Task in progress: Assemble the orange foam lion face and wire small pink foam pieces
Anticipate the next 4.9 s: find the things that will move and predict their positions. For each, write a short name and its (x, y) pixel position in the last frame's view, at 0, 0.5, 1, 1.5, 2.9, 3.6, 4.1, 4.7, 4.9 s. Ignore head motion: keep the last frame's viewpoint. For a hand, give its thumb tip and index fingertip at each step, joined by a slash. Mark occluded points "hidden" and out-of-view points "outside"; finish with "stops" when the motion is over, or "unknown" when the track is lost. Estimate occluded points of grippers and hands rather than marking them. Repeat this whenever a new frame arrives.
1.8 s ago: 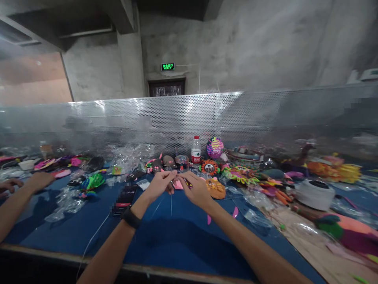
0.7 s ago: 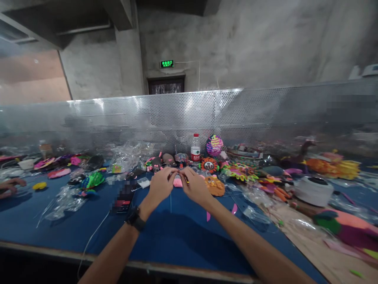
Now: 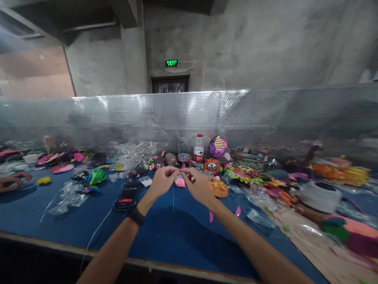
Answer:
thin silver wire: (180, 171) (182, 172) (182, 172) (183, 173) (171, 194) (167, 199) (164, 199) (172, 191) (173, 195)
left hand: (179, 171)/(182, 173) (181, 173)/(182, 174) (181, 172)/(183, 176) (184, 174)/(186, 178) (183, 178)/(185, 174) (178, 177)/(180, 174) (180, 177)/(180, 171) (182, 174)/(182, 173) (184, 175)/(183, 173)
right hand: (183, 173)/(180, 172) (183, 172)/(182, 174) (184, 171)/(182, 175) (185, 171)/(187, 184) (188, 172)/(187, 174) (184, 170)/(183, 171) (186, 172)/(183, 170) (189, 176)/(181, 171) (187, 174)/(185, 173)

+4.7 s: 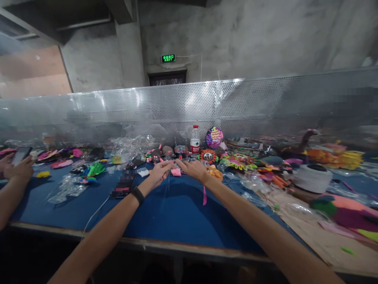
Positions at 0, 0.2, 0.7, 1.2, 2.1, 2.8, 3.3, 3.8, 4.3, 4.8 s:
thin silver wire: (167, 180) (168, 184) (165, 181) (167, 182) (169, 182) (169, 181) (168, 189) (171, 195) stops
left hand: (175, 162)/(176, 163) (177, 164)/(177, 163) (174, 161)/(173, 162) (174, 158)/(173, 159) (171, 158)/(171, 160) (169, 155)/(169, 158) (170, 158)/(169, 160) (179, 168)/(177, 173) stops
right hand: (183, 165)/(176, 161) (181, 164)/(179, 163) (179, 163)/(182, 162) (185, 162)/(189, 160) (198, 154)/(200, 157) (194, 158)/(193, 157) (179, 160)/(177, 156) (179, 166)/(181, 174) stops

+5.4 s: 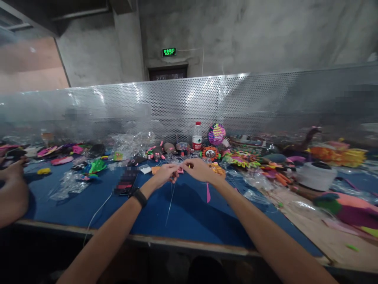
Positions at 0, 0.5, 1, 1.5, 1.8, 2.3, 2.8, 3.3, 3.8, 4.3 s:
thin silver wire: (173, 193) (169, 192) (172, 194) (169, 195) (177, 196) (176, 191) (181, 192) (173, 194) (163, 190) (166, 183)
left hand: (181, 167)/(180, 172) (178, 165)/(176, 172) (179, 165)/(179, 169) (180, 163)/(179, 169) (180, 163)/(179, 168) (180, 162)/(179, 167) (180, 162)/(178, 166) (178, 163)/(177, 169) (178, 162)/(174, 169) (179, 159)/(175, 167)

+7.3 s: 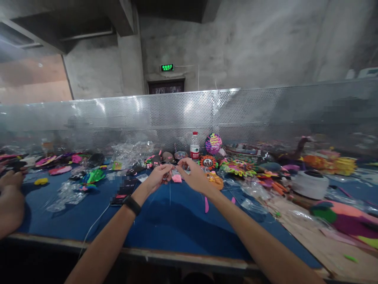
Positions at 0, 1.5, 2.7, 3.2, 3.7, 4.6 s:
thin silver wire: (175, 167) (172, 167) (172, 168) (175, 163) (183, 168) (182, 173)
left hand: (174, 165)/(173, 170) (157, 157)/(160, 157) (144, 156)/(154, 154) (158, 158)/(155, 164) (169, 163)/(167, 171) (163, 158)/(165, 172)
right hand: (178, 166)/(179, 167) (185, 169)/(184, 174) (185, 170)/(183, 174) (193, 163)/(193, 166) (205, 155)/(200, 157) (200, 156)/(199, 164)

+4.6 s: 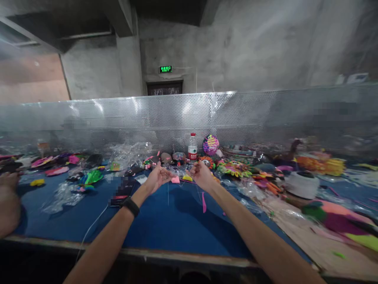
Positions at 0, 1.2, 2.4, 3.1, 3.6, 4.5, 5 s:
thin silver wire: (181, 174) (176, 167) (175, 171) (183, 179) (183, 181) (184, 182) (182, 176)
left hand: (162, 159)/(164, 173) (162, 158)/(159, 175) (173, 167)/(169, 177) (168, 164)/(164, 173) (172, 169)/(160, 177) (172, 174)/(170, 176) (177, 178)/(176, 180)
right hand: (198, 157)/(197, 165) (186, 158)/(191, 172) (177, 168)/(175, 173) (180, 162)/(182, 175) (183, 163)/(192, 173) unknown

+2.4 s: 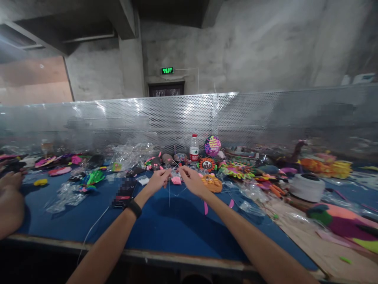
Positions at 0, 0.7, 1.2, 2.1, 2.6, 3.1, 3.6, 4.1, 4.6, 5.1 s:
thin silver wire: (177, 172) (184, 180) (185, 182) (186, 183) (184, 177) (178, 174) (177, 189) (177, 192) (178, 196) (178, 201)
left hand: (174, 168)/(171, 178) (170, 165)/(165, 174) (173, 170)/(162, 178) (173, 175)/(172, 177) (178, 179)/(177, 181) (175, 171)/(174, 177) (176, 170)/(177, 170) (176, 170)/(175, 172) (177, 170)/(175, 170) (176, 172)/(174, 173)
right hand: (179, 169)/(177, 174) (182, 163)/(183, 176) (184, 164)/(193, 174) unknown

